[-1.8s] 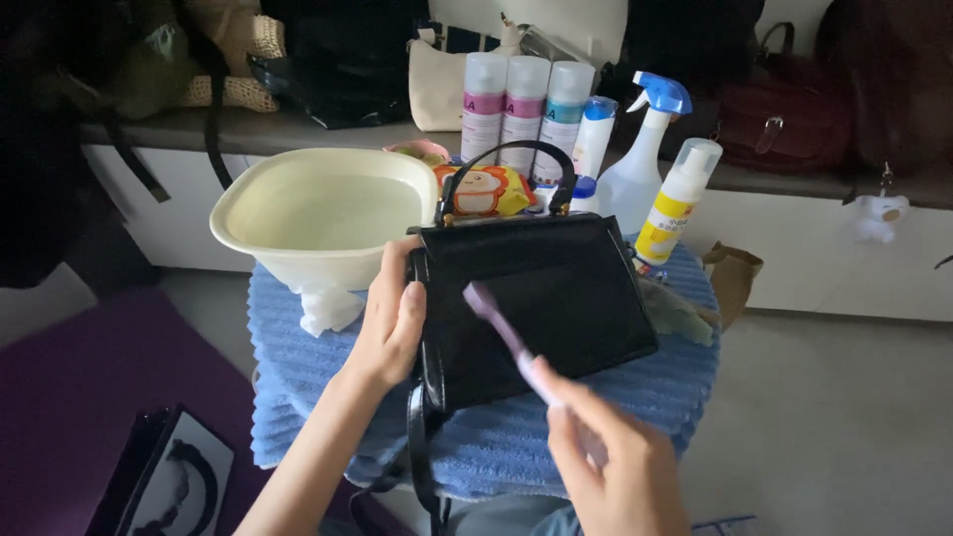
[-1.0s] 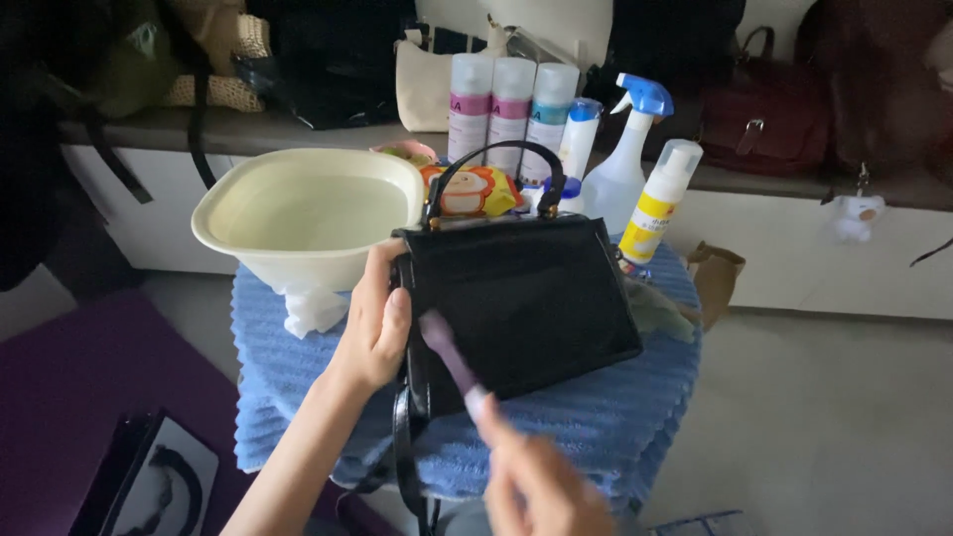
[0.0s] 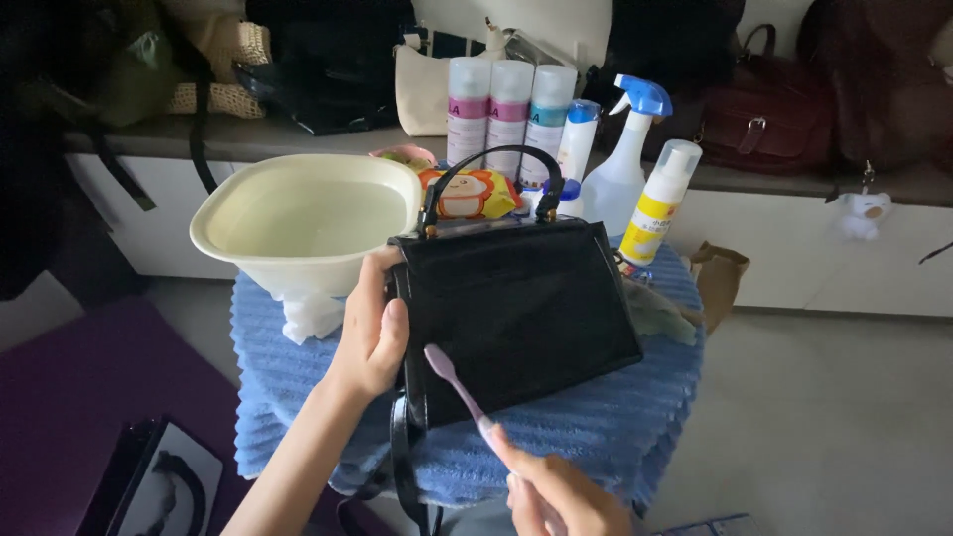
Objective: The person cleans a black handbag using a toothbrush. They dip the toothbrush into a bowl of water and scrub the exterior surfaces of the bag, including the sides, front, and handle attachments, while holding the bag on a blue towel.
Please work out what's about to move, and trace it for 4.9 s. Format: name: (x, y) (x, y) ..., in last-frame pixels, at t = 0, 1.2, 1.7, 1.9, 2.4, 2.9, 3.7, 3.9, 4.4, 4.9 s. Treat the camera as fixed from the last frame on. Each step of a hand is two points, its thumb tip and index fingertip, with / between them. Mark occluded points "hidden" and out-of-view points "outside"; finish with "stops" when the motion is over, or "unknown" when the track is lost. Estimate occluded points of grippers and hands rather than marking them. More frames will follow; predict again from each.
purple and white toothbrush: (487, 427) (551, 452) (636, 415) (574, 433) (500, 451) (616, 416) (534, 441) (636, 353) (632, 338) (632, 361)
left hand: (396, 299)/(411, 267) (399, 289)/(413, 258) (394, 284)/(409, 263) (392, 281)/(407, 258) (394, 279)/(408, 256) (394, 283)/(409, 257) (402, 292)/(416, 262) (403, 294)/(417, 261) (398, 291)/(415, 262) (397, 288)/(417, 257)
right hand: (515, 473)/(491, 436) (545, 503)/(535, 460) (655, 463)/(647, 432) (557, 494)/(554, 464) (493, 490)/(492, 447) (628, 467)/(622, 430) (523, 497)/(520, 470) (654, 400)/(648, 355) (644, 391)/(639, 345) (643, 410)/(644, 373)

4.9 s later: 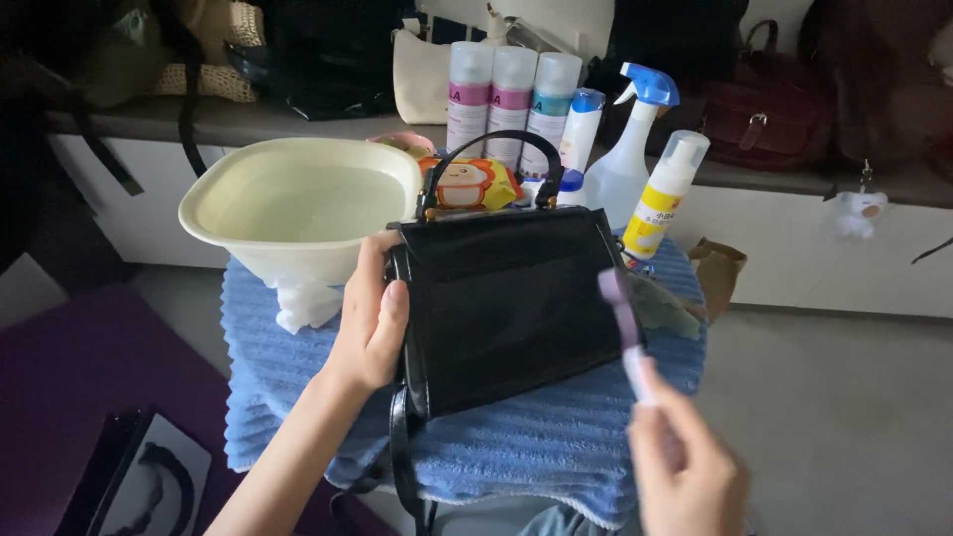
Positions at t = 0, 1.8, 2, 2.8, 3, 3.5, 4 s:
purple and white toothbrush: (634, 360) (544, 432) (477, 469) (621, 369) (501, 452) (488, 449) (493, 436)
right hand: (645, 410)/(646, 373) (537, 482)/(534, 444) (548, 482)/(511, 510) (622, 407)/(614, 411) (538, 481)/(520, 467) (539, 473)/(517, 467) (536, 460)/(520, 456)

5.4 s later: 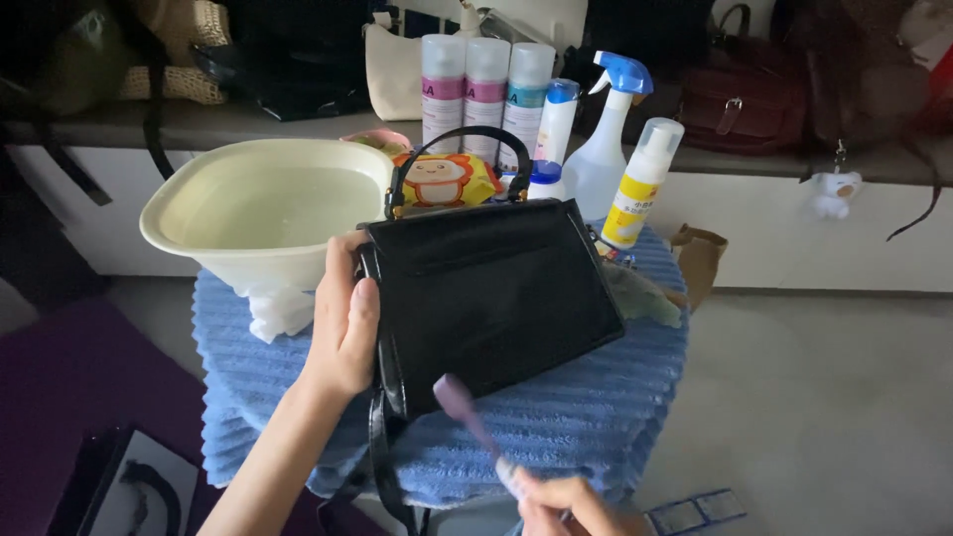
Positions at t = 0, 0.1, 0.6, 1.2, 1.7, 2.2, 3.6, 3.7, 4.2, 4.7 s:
purple and white toothbrush: (506, 471) (560, 438) (572, 427) (622, 408) (636, 405) (708, 382) (594, 412) (560, 431) (446, 461) (494, 438)
left hand: (364, 281)/(381, 247) (365, 280)/(383, 247) (363, 278)/(383, 250) (362, 277)/(380, 250) (364, 275)/(381, 247) (365, 271)/(384, 248) (368, 261)/(378, 245) stops
right hand: (526, 512)/(522, 496) (573, 477)/(566, 469) (583, 456)/(576, 458) (624, 449)/(618, 432) (640, 444)/(629, 432) (714, 417)/(715, 391) (608, 430)/(593, 382) (568, 444)/(558, 402) (465, 476)/(438, 425) (498, 467)/(483, 406)

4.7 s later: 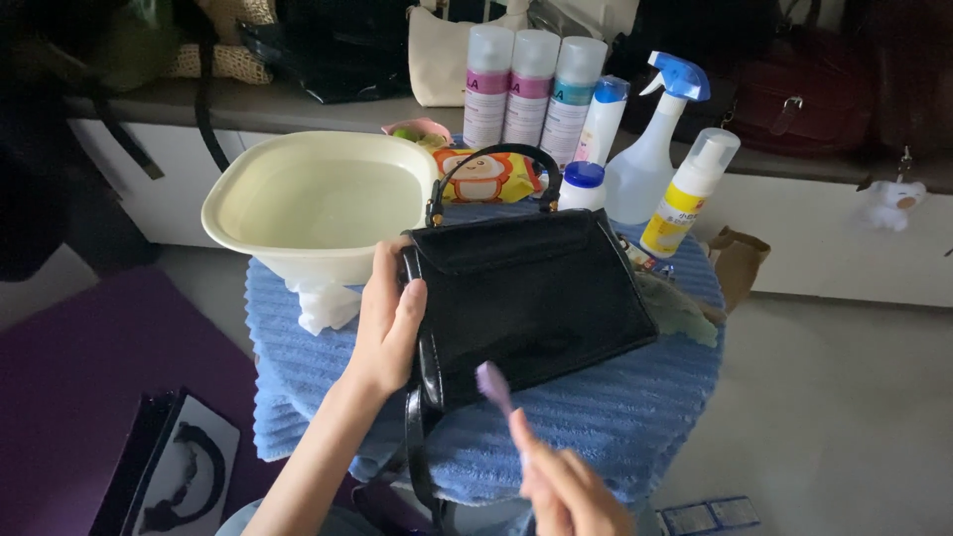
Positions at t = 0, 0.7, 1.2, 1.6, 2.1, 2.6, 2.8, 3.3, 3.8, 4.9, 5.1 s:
purple and white toothbrush: (524, 447) (513, 444) (538, 434) (517, 429) (530, 430) (543, 436) (639, 399) (645, 401) (658, 401) (618, 421) (518, 449)
right hand: (526, 473)/(515, 415) (517, 472)/(504, 404) (555, 453)/(538, 406) (542, 448)/(517, 399) (560, 444)/(537, 394) (573, 442)/(548, 398) (648, 431)/(634, 378) (649, 422)/(638, 378) (662, 430)/(652, 381) (622, 434)/(608, 391) (525, 469)/(511, 408)

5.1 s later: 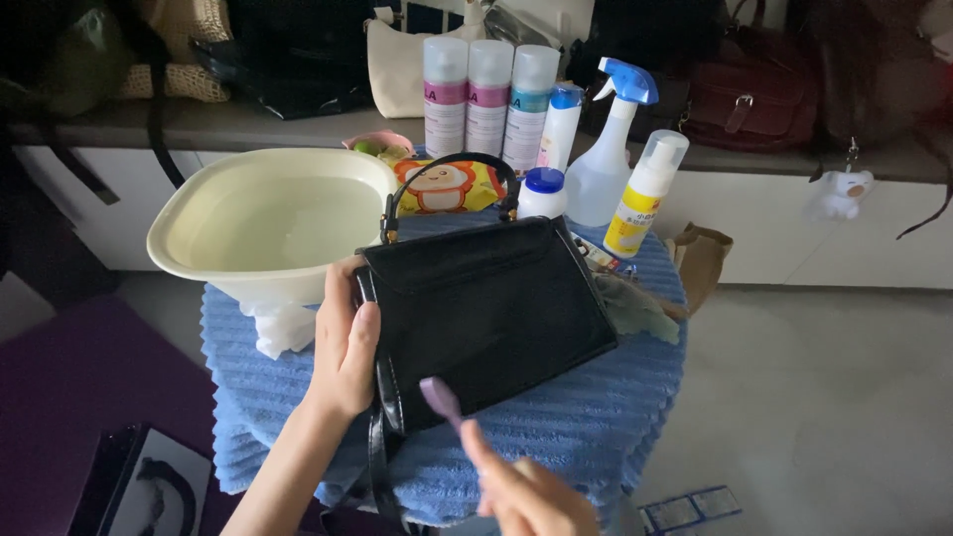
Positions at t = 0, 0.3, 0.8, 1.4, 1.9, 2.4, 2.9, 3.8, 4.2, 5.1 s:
purple and white toothbrush: (481, 463) (524, 386) (523, 380) (447, 427) (455, 380) (444, 385) (447, 367) (415, 341) (440, 442) (537, 389)
left hand: (366, 304)/(380, 273) (364, 303)/(380, 276) (364, 303)/(381, 273) (360, 304)/(380, 270) (355, 304)/(378, 271) (354, 305)/(379, 272) (353, 306)/(377, 270) stops
right hand: (489, 483)/(472, 421) (539, 424)/(526, 351) (525, 421)/(516, 343) (474, 451)/(447, 380) (479, 422)/(451, 349) (463, 424)/(431, 349) (465, 402)/(431, 329) (418, 380)/(398, 310) (445, 465)/(422, 402) (549, 411)/(542, 348)

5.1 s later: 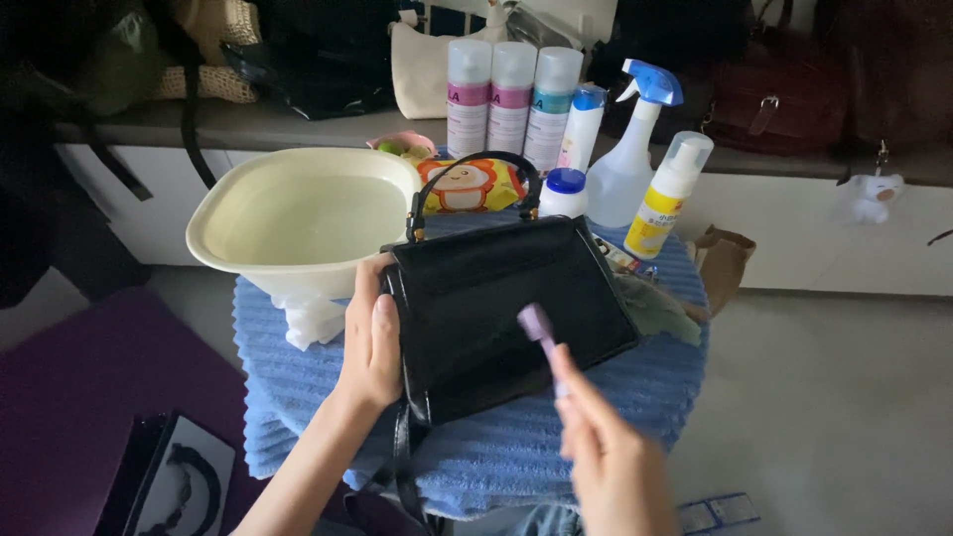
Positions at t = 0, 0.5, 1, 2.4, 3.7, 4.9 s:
purple and white toothbrush: (560, 386) (490, 410) (486, 403) (612, 356) (566, 454) (631, 406)
left hand: (381, 296)/(407, 264) (394, 300)/(409, 266) (405, 308)/(406, 266) (400, 313)/(407, 262) (400, 313)/(407, 264) (397, 299)/(403, 260)
right hand: (572, 408)/(566, 346) (514, 434)/(496, 357) (510, 414)/(488, 347) (617, 377)/(603, 324) (585, 467)/(565, 418) (620, 413)/(607, 430)

